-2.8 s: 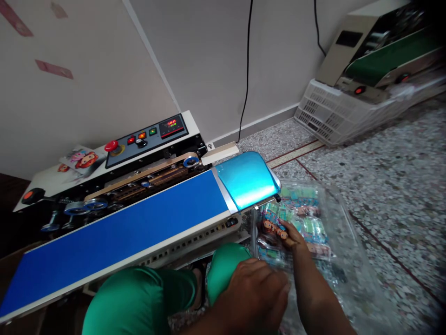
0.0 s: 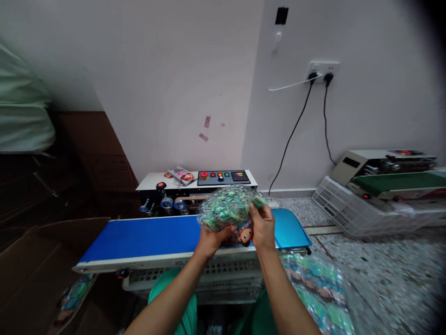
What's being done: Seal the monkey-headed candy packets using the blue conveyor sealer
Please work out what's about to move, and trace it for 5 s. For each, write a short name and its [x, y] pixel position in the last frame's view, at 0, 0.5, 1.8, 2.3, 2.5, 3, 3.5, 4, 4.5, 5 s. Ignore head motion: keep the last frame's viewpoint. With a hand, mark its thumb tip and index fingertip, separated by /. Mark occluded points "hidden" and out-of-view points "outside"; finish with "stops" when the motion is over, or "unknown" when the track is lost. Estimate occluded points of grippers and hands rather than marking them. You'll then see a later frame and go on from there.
bunch of monkey-headed candy packets: [229, 212] [219, 205] [214, 206] [217, 206] [218, 204] [216, 204] [212, 203] [212, 204] [221, 207] [220, 207]
monkey-headed candy packet: hidden [247, 197] [254, 211] [227, 213] [210, 214] [164, 218] [164, 218] hidden hidden hidden
monkey-headed candy packet: hidden hidden hidden hidden hidden [246, 203] [254, 205] [262, 214] [229, 214] [185, 214]
left hand: [235, 228]/[231, 219] [228, 216]/[222, 206] [223, 215]/[216, 205] [226, 215]/[220, 206] [228, 215]/[222, 207] [224, 212]/[215, 201] [220, 211]/[209, 199] [220, 212]/[210, 200] [228, 215]/[219, 204] [228, 216]/[222, 206]
right hand: [251, 205]/[251, 200] [249, 195]/[245, 189] [259, 204]/[258, 205] [230, 214]/[230, 206] [234, 211]/[233, 210] [256, 204]/[254, 202] [263, 203]/[260, 202] [266, 207]/[264, 212] [244, 201]/[238, 199] [260, 198]/[259, 197]

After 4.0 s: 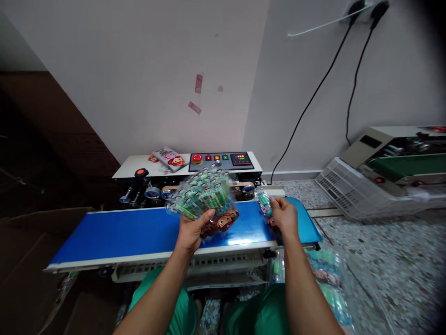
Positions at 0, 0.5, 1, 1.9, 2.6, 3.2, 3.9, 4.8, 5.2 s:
bunch of monkey-headed candy packets: [204, 199] [215, 203] [215, 203] [210, 202] [218, 204] [218, 204] [211, 202] [215, 205] [210, 203]
monkey-headed candy packet: [266, 207] [225, 210] [167, 214] hidden hidden hidden hidden hidden hidden
monkey-headed candy packet: hidden hidden [255, 193] [255, 206] [185, 221] [185, 221] hidden hidden hidden
monkey-headed candy packet: hidden hidden hidden hidden [242, 194] [246, 197] [270, 211] [186, 224] [186, 224]
monkey-headed candy packet: hidden hidden hidden hidden hidden hidden hidden [259, 198] [268, 208]
left hand: [214, 210]/[202, 193] [225, 216]/[214, 198] [224, 216]/[217, 200] [220, 214]/[211, 197] [224, 216]/[217, 200] [224, 216]/[218, 199] [218, 213]/[212, 198] [222, 215]/[215, 200] [218, 213]/[210, 196]
right hand: [270, 198]/[267, 202] [245, 195]/[237, 192] [267, 191]/[265, 190] [259, 194]/[259, 194] [251, 194]/[244, 187] [249, 194]/[248, 193] [273, 196]/[271, 200] [274, 192]/[269, 189] [274, 196]/[272, 199]

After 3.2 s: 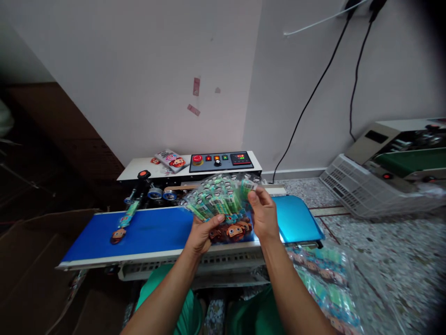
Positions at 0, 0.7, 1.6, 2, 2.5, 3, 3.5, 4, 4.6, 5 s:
monkey-headed candy packet: [247, 196] [272, 210] [188, 223] [188, 223] [188, 223] hidden hidden hidden hidden hidden
monkey-headed candy packet: hidden hidden [259, 197] [269, 207] [230, 212] [176, 219] [176, 219] hidden hidden hidden
monkey-headed candy packet: hidden hidden hidden hidden hidden hidden [254, 198] [269, 209] [221, 214] [175, 219]
monkey-headed candy packet: hidden hidden hidden hidden hidden hidden hidden hidden [237, 202] [271, 207]
right hand: [249, 193]/[248, 192] [275, 195]/[273, 199] [273, 190]/[268, 188] [275, 195]/[273, 198] [245, 194]/[242, 192] [242, 198]/[237, 195] [266, 188]/[263, 191] [271, 193]/[270, 197] [255, 191]/[250, 192] [280, 191]/[280, 192]

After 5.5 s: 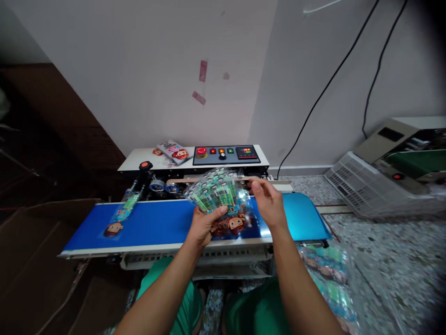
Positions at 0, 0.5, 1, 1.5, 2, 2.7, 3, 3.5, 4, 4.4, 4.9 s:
monkey-headed candy packet: hidden [278, 196] [256, 205] [198, 210] [198, 210] hidden hidden hidden hidden hidden hidden
monkey-headed candy packet: hidden hidden hidden hidden [254, 188] [260, 204] [231, 207] [175, 212] [175, 212] hidden hidden
monkey-headed candy packet: hidden hidden hidden hidden hidden hidden hidden [278, 186] [260, 202] [226, 206] [169, 211]
left hand: [228, 207]/[221, 194] [226, 208]/[218, 194] [230, 211]/[222, 194] [236, 214]/[228, 196] [234, 213]/[226, 196] [233, 213]/[224, 196] [235, 215]/[228, 196] [234, 212]/[226, 197] [231, 210]/[222, 195] [235, 211]/[226, 194] [231, 209]/[222, 194]
right hand: [253, 184]/[249, 182] [289, 185]/[286, 185] [260, 187]/[258, 185] [243, 191]/[243, 192] [265, 187]/[262, 184] [264, 189]/[264, 189] [245, 194]/[239, 192] [286, 184]/[278, 184] [266, 189]/[265, 192] [247, 193]/[237, 187] [291, 189]/[286, 182]

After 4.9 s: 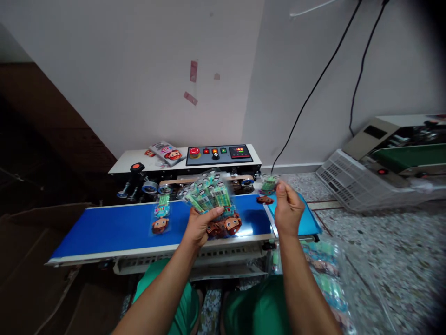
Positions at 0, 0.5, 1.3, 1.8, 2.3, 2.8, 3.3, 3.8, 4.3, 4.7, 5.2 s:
monkey-headed candy packet: [267, 190] [275, 200] [210, 209] [162, 215] [162, 215] hidden hidden hidden hidden hidden hidden
monkey-headed candy packet: hidden hidden [231, 206] [269, 201] [230, 206] [175, 213] [175, 213] hidden hidden hidden hidden
monkey-headed candy packet: hidden hidden hidden hidden hidden [237, 197] [254, 190] [256, 204] [210, 207] [160, 211] [160, 211]
monkey-headed candy packet: hidden hidden hidden hidden hidden hidden hidden hidden hidden [239, 196] [256, 190]
left hand: [224, 208]/[216, 194] [221, 209]/[213, 194] [226, 208]/[220, 196] [224, 207]/[217, 197] [227, 209]/[221, 198] [231, 209]/[223, 194] [228, 207]/[220, 196] [227, 208]/[219, 198] [230, 207]/[224, 198] [230, 207]/[223, 198] [227, 207]/[221, 195]
right hand: [282, 187]/[278, 181] [281, 189]/[276, 190] [244, 193]/[240, 193] [279, 189]/[278, 190] [242, 190]/[234, 188] [239, 194]/[237, 191] [266, 187]/[261, 184] [261, 190]/[259, 190] [245, 190]/[240, 192] [249, 190]/[244, 188] [269, 188]/[265, 188]

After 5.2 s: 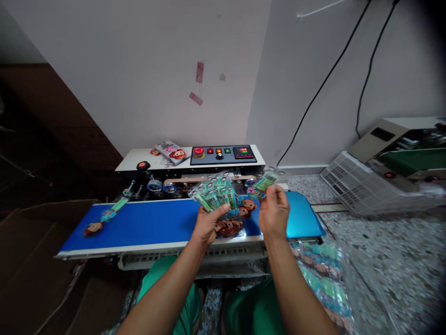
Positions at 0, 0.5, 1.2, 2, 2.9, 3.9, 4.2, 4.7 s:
monkey-headed candy packet: [259, 190] [264, 203] [192, 211] [192, 211] hidden hidden hidden hidden
monkey-headed candy packet: hidden hidden [242, 191] [260, 204] [165, 207] hidden hidden hidden
monkey-headed candy packet: hidden hidden hidden hidden [270, 205] [184, 211] stops
monkey-headed candy packet: hidden hidden hidden hidden hidden [273, 199] [263, 200] hidden
right hand: [273, 188]/[268, 188] [268, 190]/[267, 194] [254, 188]/[251, 189] [266, 189]/[265, 192] [275, 188]/[273, 190] [280, 187]/[275, 189] [270, 189]/[269, 190] [241, 195]/[237, 190]

